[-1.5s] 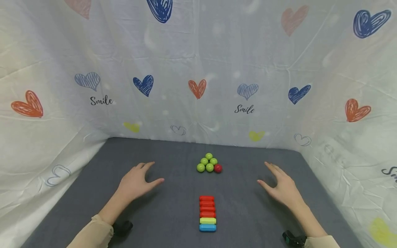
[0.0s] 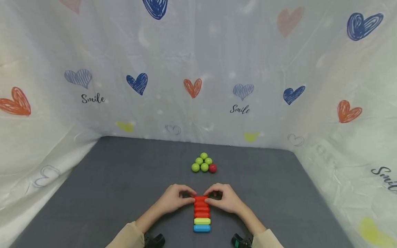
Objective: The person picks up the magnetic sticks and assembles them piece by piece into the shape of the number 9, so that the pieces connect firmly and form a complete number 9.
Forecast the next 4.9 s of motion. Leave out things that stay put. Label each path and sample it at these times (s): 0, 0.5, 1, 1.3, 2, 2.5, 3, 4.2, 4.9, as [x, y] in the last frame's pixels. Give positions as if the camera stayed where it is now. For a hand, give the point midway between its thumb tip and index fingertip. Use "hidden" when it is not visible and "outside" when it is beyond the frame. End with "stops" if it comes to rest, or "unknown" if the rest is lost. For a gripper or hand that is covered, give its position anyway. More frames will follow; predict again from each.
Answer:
red magnetic stick: [201, 198] [202, 199] [201, 199] [201, 194] [202, 184] stops
red magnetic ball: [213, 168] [213, 168] [213, 168] [213, 168] [213, 168] [213, 168] [212, 168] [216, 172] [215, 181]
left hand: [195, 198] [195, 199] [195, 199] [195, 194] [197, 184] stops
right hand: [203, 198] [204, 200] [204, 199] [203, 195] [204, 185] [208, 175] [214, 163] [212, 173] [211, 183]

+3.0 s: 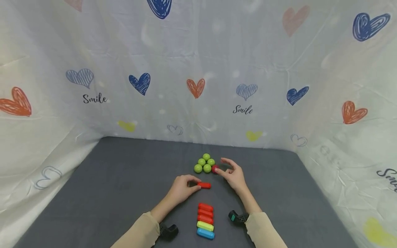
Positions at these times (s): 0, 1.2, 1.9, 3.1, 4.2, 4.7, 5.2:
red magnetic ball: [215, 169] [219, 173] [218, 182] stops
green magnetic ball: [198, 168] [198, 168] [198, 168] [198, 168] [198, 168] [196, 170] [193, 181]
left hand: [200, 185] [200, 185] [200, 185] [200, 181] [198, 169] [195, 171] [192, 182]
right hand: [217, 164] [215, 174] [214, 184] stops

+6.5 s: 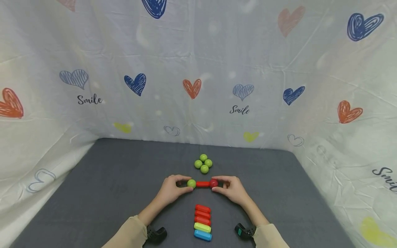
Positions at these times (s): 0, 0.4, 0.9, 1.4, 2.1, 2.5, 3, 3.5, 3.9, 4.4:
red magnetic stick: [203, 208] [203, 208] [203, 208] [203, 208] [203, 208] [203, 208] [203, 208] [204, 210] [203, 209] [201, 200]
left hand: [191, 185] [191, 184] [191, 183] [191, 182] [189, 175] [197, 186] [201, 203] [201, 209] [202, 211] [199, 202]

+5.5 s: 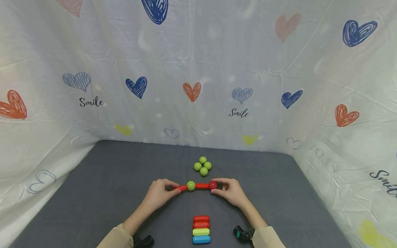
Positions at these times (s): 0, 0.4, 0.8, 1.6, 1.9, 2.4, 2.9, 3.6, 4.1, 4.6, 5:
red magnetic stick: [182, 188] [183, 188] [188, 192] [191, 196] [192, 197] [191, 196] stops
left hand: [178, 191] [180, 191] [188, 197] [193, 191] [194, 192] [194, 191] [194, 192] [193, 192] stops
right hand: [210, 187] [210, 186] [210, 187] [210, 187] [210, 186] [210, 186] [210, 185] [210, 162] [207, 164] [206, 165] [211, 162]

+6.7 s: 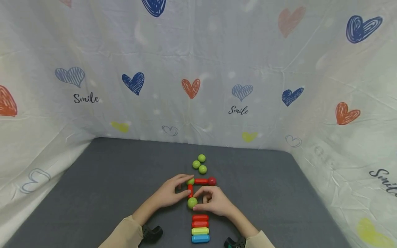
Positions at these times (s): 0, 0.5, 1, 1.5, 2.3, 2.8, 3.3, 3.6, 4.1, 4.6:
red magnetic stick: [200, 218] [200, 218] [200, 218] [200, 218] [200, 218] [200, 218] [200, 217] [200, 217] [202, 208] [203, 204]
right hand: [193, 204] [192, 204] [192, 204] [193, 199] [204, 207] [204, 213] [204, 217] [204, 218] [206, 208] [207, 206]

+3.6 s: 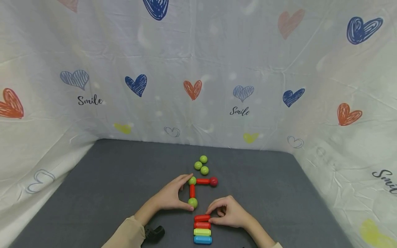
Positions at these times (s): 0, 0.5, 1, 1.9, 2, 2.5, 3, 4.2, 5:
red magnetic stick: [202, 218] [204, 209] [205, 205] stops
red magnetic stick: [202, 225] [202, 225] [202, 225] [202, 225] [202, 225] [202, 225] [201, 226] [217, 196] [222, 186]
right hand: [206, 219] [208, 209] [209, 206] [208, 205] [209, 204] [209, 209] [205, 223] [219, 198] [224, 190]

